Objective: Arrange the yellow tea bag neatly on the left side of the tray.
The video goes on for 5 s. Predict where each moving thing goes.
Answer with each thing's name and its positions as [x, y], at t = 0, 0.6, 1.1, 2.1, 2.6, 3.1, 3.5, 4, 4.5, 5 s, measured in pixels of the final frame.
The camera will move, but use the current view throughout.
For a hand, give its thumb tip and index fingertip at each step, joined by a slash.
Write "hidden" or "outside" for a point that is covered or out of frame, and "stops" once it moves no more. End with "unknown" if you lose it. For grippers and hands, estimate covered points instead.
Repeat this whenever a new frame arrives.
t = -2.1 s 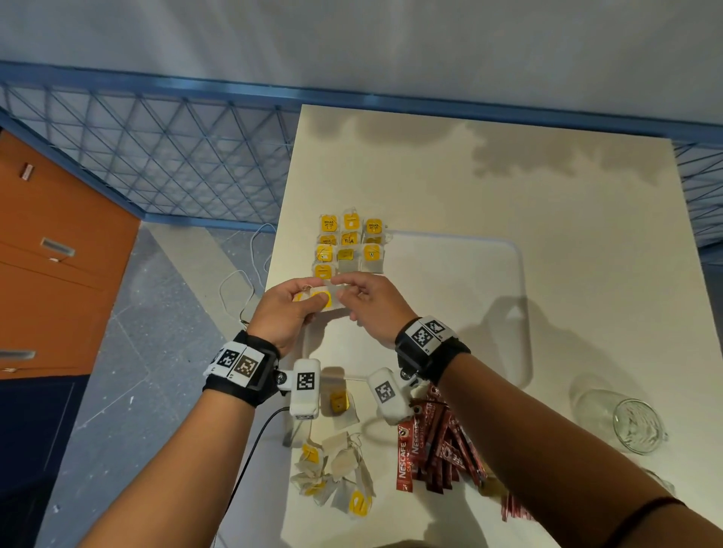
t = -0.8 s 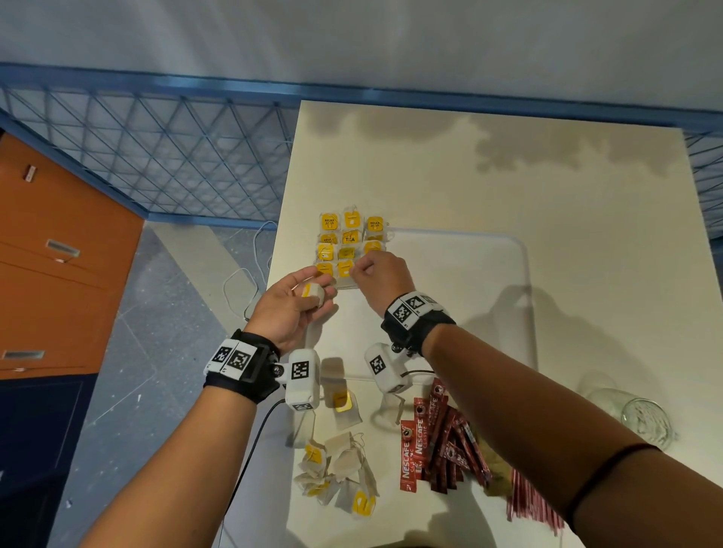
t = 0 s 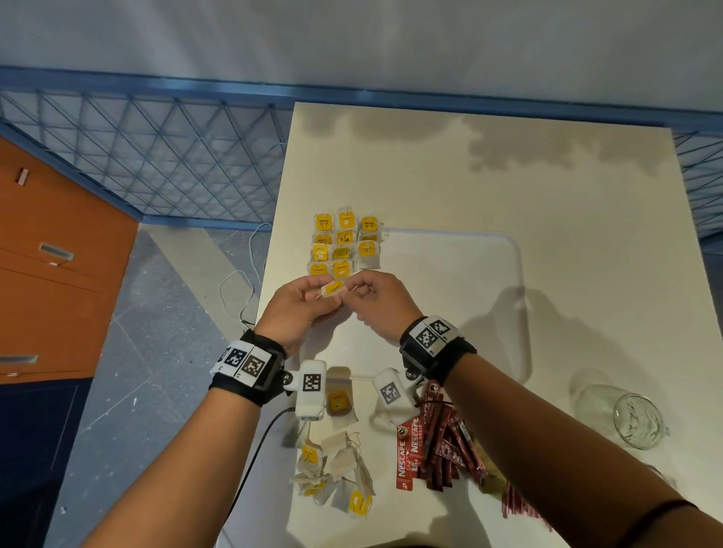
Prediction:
yellow tea bag: [332, 288] [350, 292] [367, 270] stops
yellow tea bag: [386, 409] [386, 409] [386, 409] [386, 409] [386, 421] [387, 434] [384, 411] [384, 411] [393, 388] [380, 380]
yellow tea bag: [339, 401] [339, 401] [339, 401] [339, 401] [339, 401] [349, 399] [350, 386] hidden hidden hidden
bunch of yellow tea bags: [330, 468] [330, 468] [330, 468] [330, 468] [330, 468] [348, 438] [337, 415] [345, 415] [354, 408] [345, 402]
left hand: [338, 299]/[335, 282] [341, 294]/[343, 289] [342, 307]/[344, 294] [342, 467]/[322, 398] [363, 508]/[353, 429] [355, 440]/[354, 423] [356, 412]/[356, 406] [362, 405]/[369, 401] [368, 394]/[385, 371] [374, 384]/[373, 370]
right hand: [340, 291]/[343, 292] [358, 285]/[354, 287] [362, 270]/[372, 282] [369, 391]/[370, 376] [382, 441]/[369, 419] [400, 429]/[378, 425] [404, 413]/[389, 412] [398, 405]/[386, 401] [393, 377]/[385, 370] [380, 375]/[377, 367]

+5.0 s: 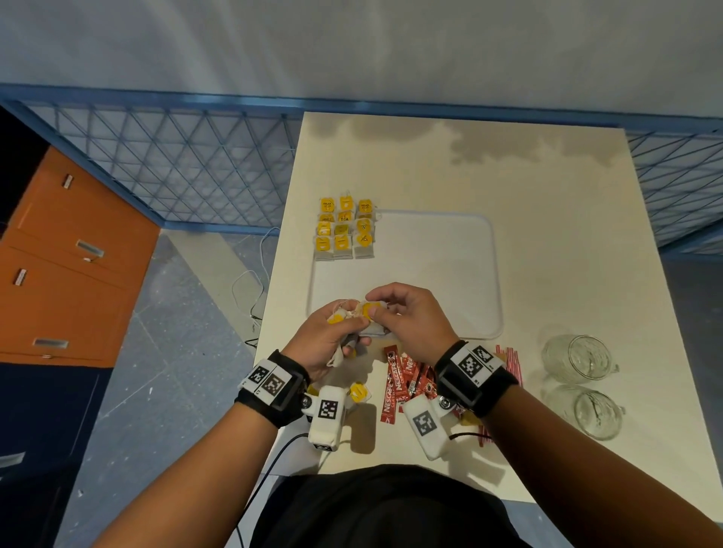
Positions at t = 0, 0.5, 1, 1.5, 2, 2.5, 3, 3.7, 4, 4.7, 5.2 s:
yellow tea bag: [371, 314] [358, 298] [348, 279] [323, 252] stops
yellow tea bag: hidden hidden hidden hidden hidden [331, 276] [349, 278] [348, 273] [351, 275] [341, 258] [338, 254]
yellow tea bag: hidden hidden hidden hidden hidden [302, 279] [315, 287] [321, 279] [320, 276] [321, 286] [326, 281]
bunch of yellow tea bags: [341, 328] [329, 303] [315, 290] [297, 270] [293, 277] hidden hidden hidden hidden hidden hidden
left hand: [365, 319]/[365, 310] [352, 304]/[347, 293] [333, 286]/[333, 285] [302, 262]/[312, 270] [305, 274]/[306, 272] [328, 283]/[328, 276] [340, 287]/[337, 284] [343, 281]/[341, 276] [342, 271]/[343, 281] [331, 272]/[336, 280] [325, 267]/[340, 276]
right hand: [370, 307]/[367, 300] [364, 304]/[360, 305] [354, 286]/[353, 292] [330, 257]/[332, 273] [328, 260]/[332, 277] [328, 256]/[334, 293] [350, 281]/[346, 278] [353, 266]/[351, 267] [356, 266]/[354, 267] [342, 257]/[344, 258] [337, 252]/[343, 260]

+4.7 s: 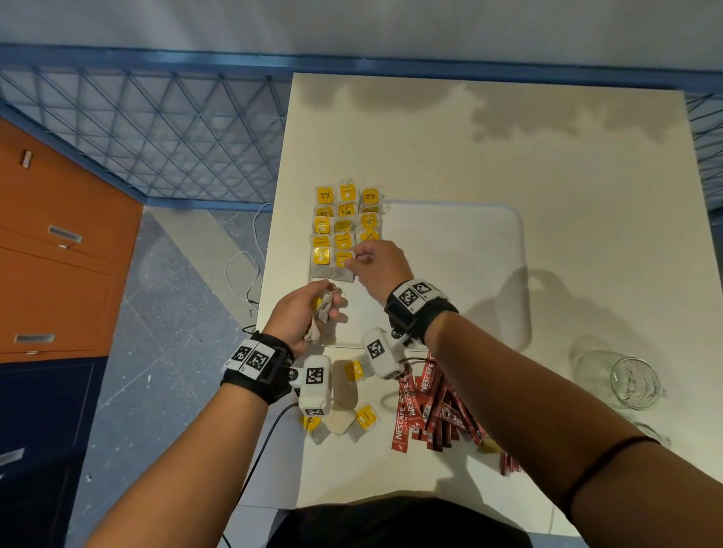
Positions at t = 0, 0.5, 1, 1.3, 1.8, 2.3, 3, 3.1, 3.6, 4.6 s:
yellow tea bag: [321, 302] [326, 297] [337, 307] [347, 285] [370, 275] [365, 263] stops
yellow tea bag: hidden hidden hidden hidden [332, 291] [327, 287] [339, 290] [346, 290] [359, 285] [366, 288]
left hand: [332, 283]/[338, 291] [325, 277]/[343, 288] [303, 256]/[358, 290] [328, 258]/[349, 290] [353, 289]/[357, 290] [329, 299]/[340, 280] [341, 290]/[353, 281] [345, 291]/[356, 278] [333, 274]/[355, 287] [348, 307]/[353, 304]
right hand: [344, 260]/[347, 262] [339, 258]/[346, 266] [340, 303]/[338, 298] [352, 277]/[357, 279] [369, 272]/[368, 271] [364, 258]/[364, 258] [351, 264]/[356, 277] [351, 271]/[348, 284] [364, 281]/[366, 285] [365, 290]/[367, 297]

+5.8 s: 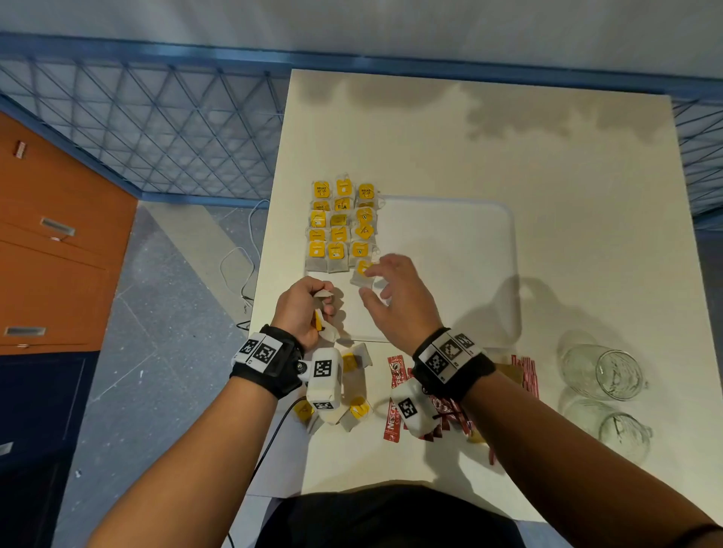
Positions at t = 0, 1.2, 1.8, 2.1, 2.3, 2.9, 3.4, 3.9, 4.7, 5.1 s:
yellow tea bag: [323, 295] [340, 274] [331, 270] [328, 269] [330, 265] [331, 270] [337, 267] stops
yellow tea bag: [321, 323] [319, 285] [322, 295] [319, 292] [318, 281] [316, 274] [316, 268] hidden hidden [317, 260]
left hand: [324, 290]/[329, 291] [317, 296]/[320, 279] [315, 290]/[310, 286] [312, 293]/[309, 284] [314, 291]/[309, 278] [310, 270]/[309, 275] [320, 264]/[302, 262] [323, 282]/[331, 278] [321, 277]/[332, 275] [330, 295]/[332, 293]
right hand: [362, 290]/[364, 276] [347, 274]/[349, 273] [340, 268]/[345, 273] [332, 266]/[337, 272] [322, 283]/[330, 291] [343, 271]/[337, 278] [366, 285]/[368, 271] [359, 280]/[354, 273] [372, 262]/[366, 258] [369, 287]/[366, 278]

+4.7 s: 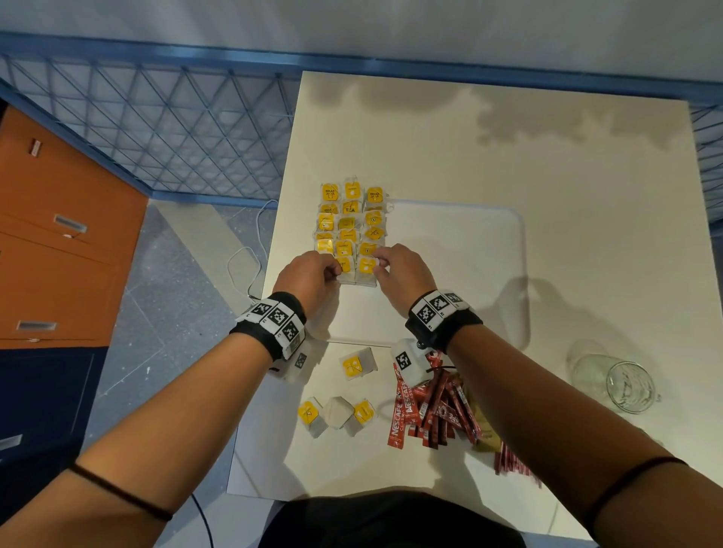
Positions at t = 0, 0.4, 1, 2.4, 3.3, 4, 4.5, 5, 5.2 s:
yellow tea bag: [361, 414] [361, 414] [361, 414] [359, 426] [352, 418] [367, 352] [361, 312] [364, 281] [364, 280]
yellow tea bag: [311, 415] [311, 415] hidden [306, 429] hidden hidden hidden [321, 319] [324, 318]
yellow tea bag: [338, 412] [338, 412] [341, 408] [317, 431] [325, 413] [333, 358] [336, 346] [332, 314] [336, 302]
left hand: [328, 280]/[339, 278] [336, 298]/[338, 297] [348, 425]/[349, 391] [310, 399]/[312, 395] [325, 415]/[311, 422] [353, 359]/[352, 355] [347, 322]/[347, 325] [334, 308]/[340, 292] [336, 306]/[349, 297]
right hand: [379, 266]/[373, 262] [376, 291]/[373, 282] [368, 368]/[360, 361] [350, 409]/[353, 393] [360, 416]/[367, 414] [367, 354]/[362, 354] [361, 317]/[368, 328] [368, 282]/[378, 297] [369, 281]/[378, 286]

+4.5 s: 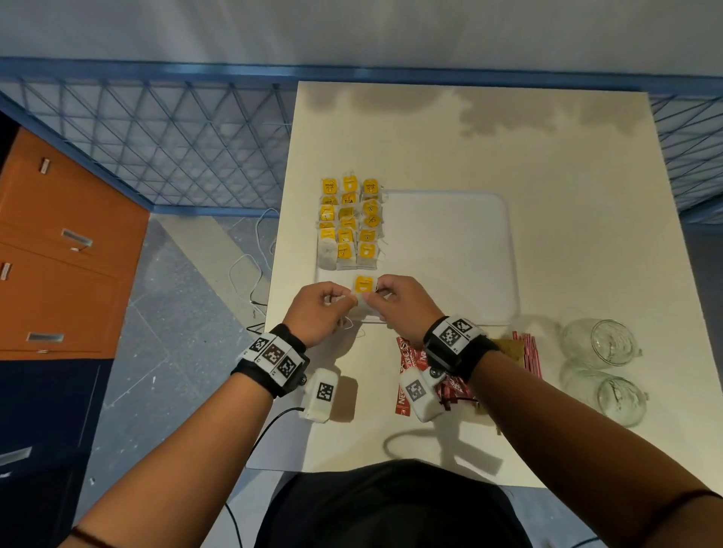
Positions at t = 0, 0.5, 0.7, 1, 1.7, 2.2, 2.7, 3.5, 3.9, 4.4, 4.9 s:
yellow tea bag: [364, 288] [365, 263] stops
yellow tea bag: [342, 320] [337, 292] [341, 281] [344, 283] [352, 282] [346, 278] [348, 286] [349, 283] [342, 270] [345, 262] [345, 262]
left hand: [351, 298]/[352, 301] [339, 286]/[344, 272] [340, 285]/[352, 277] [344, 277]/[348, 268] [342, 285]/[348, 270] [338, 282]/[339, 281] [338, 284]/[338, 277] [334, 291]/[335, 282] [339, 284]/[332, 274] [343, 283]/[333, 273] [347, 282]/[348, 279]
right hand: [364, 293]/[371, 303] [368, 264]/[378, 278] [369, 264]/[378, 267] [367, 258]/[376, 257] [358, 274]/[350, 277] [358, 276]/[356, 261] [357, 289]/[358, 295] [348, 279]/[348, 277] [345, 267]/[345, 267] [367, 260]/[366, 257] [375, 275]/[368, 272]

